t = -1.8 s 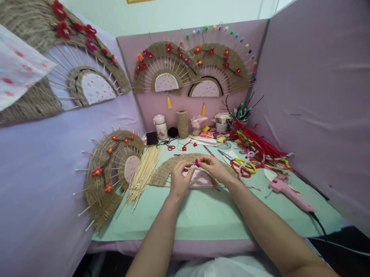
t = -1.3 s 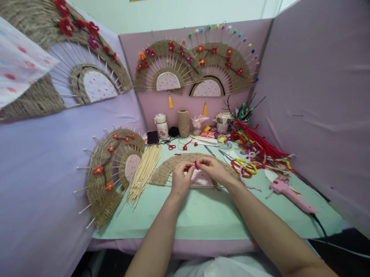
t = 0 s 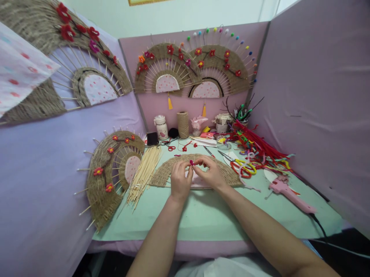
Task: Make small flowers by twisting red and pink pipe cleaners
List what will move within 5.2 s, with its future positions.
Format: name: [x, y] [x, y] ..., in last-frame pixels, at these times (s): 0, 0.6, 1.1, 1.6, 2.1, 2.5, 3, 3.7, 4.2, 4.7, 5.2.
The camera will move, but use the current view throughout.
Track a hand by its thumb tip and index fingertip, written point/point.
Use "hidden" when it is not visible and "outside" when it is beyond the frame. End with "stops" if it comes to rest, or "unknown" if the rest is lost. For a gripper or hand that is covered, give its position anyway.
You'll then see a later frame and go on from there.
left hand: [192, 167]/[193, 166] [191, 166]/[190, 163] [190, 165]/[188, 162] [190, 167]/[191, 163] [191, 167]/[191, 164] [191, 167]/[193, 166] [185, 162]/[186, 160] [194, 167]/[191, 165] [189, 165]/[187, 164] [192, 168]/[190, 166] [191, 169]/[189, 168]

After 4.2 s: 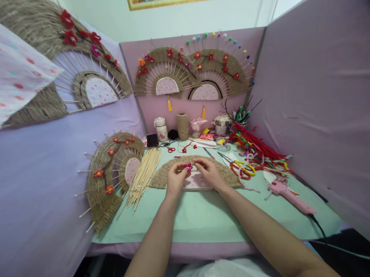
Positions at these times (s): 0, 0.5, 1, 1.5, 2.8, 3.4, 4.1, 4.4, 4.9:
pink pipe cleaner flower: [189, 167] [191, 167] [191, 169] [192, 170] [190, 167] [191, 167] [190, 166] [203, 155] [196, 157]
left hand: [189, 167]/[187, 165] [192, 169]/[190, 168] [191, 170]/[189, 169] [192, 171]/[191, 170] [189, 169]/[192, 168] [190, 169]/[193, 168] [188, 167]/[191, 164] [185, 168]/[187, 164] [174, 165]/[176, 161]
right hand: [196, 164]/[193, 163] [194, 167]/[193, 169] [195, 167]/[192, 169] [196, 170]/[196, 173] [199, 162]/[197, 166] [196, 168]/[192, 169] [195, 164]/[196, 169] [208, 156]/[207, 160] [199, 157]/[201, 161]

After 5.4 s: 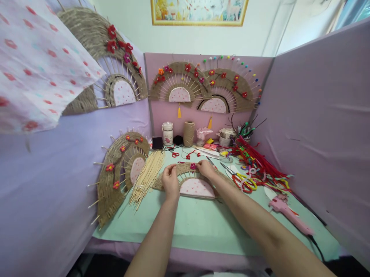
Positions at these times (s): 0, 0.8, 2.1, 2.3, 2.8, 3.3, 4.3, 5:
left hand: [174, 167]/[175, 165] [186, 166]/[188, 174] [192, 170]/[191, 175] [215, 177]/[212, 180] [273, 163]/[273, 168] [260, 163]/[260, 165] [275, 168]/[271, 172] [277, 164]/[273, 172]
right hand: [197, 164]/[197, 168] [231, 184]/[231, 193] [285, 172]/[283, 171] [279, 168]/[280, 172] [260, 160]/[263, 165] [258, 156]/[261, 159] [244, 147]/[249, 148] [246, 145]/[247, 144]

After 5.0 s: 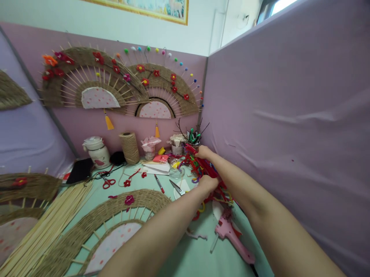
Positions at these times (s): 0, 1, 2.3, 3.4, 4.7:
long red pipe cleaner: hidden [169, 202] outside outside [118, 217]
left hand: [222, 177]/[220, 186] [173, 217]/[169, 231] [117, 232]/[118, 228] [126, 224]/[127, 227] [121, 221]/[122, 219]
right hand: [195, 155]/[198, 153] [194, 144]/[198, 147] [101, 252]/[111, 264] [121, 222]/[126, 212] [122, 227]/[122, 217]

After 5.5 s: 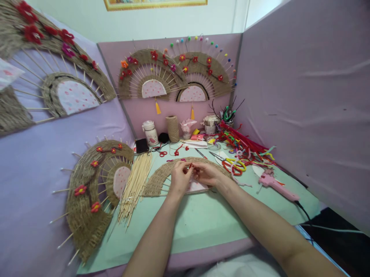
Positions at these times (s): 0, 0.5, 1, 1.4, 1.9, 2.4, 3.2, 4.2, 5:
long red pipe cleaner: [190, 166] [191, 168] [192, 169] [192, 171] [182, 209] [181, 208] [181, 210] [182, 206] [196, 203]
left hand: [192, 167]/[193, 165] [190, 169]/[193, 166] [191, 170]/[192, 168] [193, 171]/[188, 169] [190, 166]/[185, 165] [193, 169]/[188, 167] [192, 170]/[194, 170] [191, 166]/[188, 165] [189, 166]/[188, 163]
right hand: [192, 164]/[189, 165] [192, 166]/[192, 169] [193, 168]/[192, 170] [193, 170]/[193, 172] [194, 163]/[192, 163] [192, 167]/[193, 169] [193, 167]/[192, 168] [189, 168]/[188, 170] [189, 170]/[190, 170]

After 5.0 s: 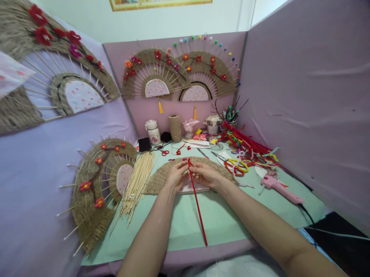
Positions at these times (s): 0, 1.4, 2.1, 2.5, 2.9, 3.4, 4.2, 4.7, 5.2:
long red pipe cleaner: [197, 202] [171, 173] [181, 153] [174, 156] [178, 160] [189, 159] [189, 159] [195, 168] [195, 174]
left hand: [191, 165]/[190, 162] [197, 170]/[196, 170] [200, 171]/[199, 172] [192, 163]/[190, 165] [191, 162]/[190, 166] [188, 162]/[188, 158] stops
right hand: [190, 169]/[192, 169] [192, 167]/[191, 169] [193, 165]/[194, 169] [192, 164]/[191, 165] [195, 161]/[190, 161] [196, 161]/[193, 162] [195, 163]/[192, 164] [192, 164]/[193, 167] [189, 163]/[189, 163]

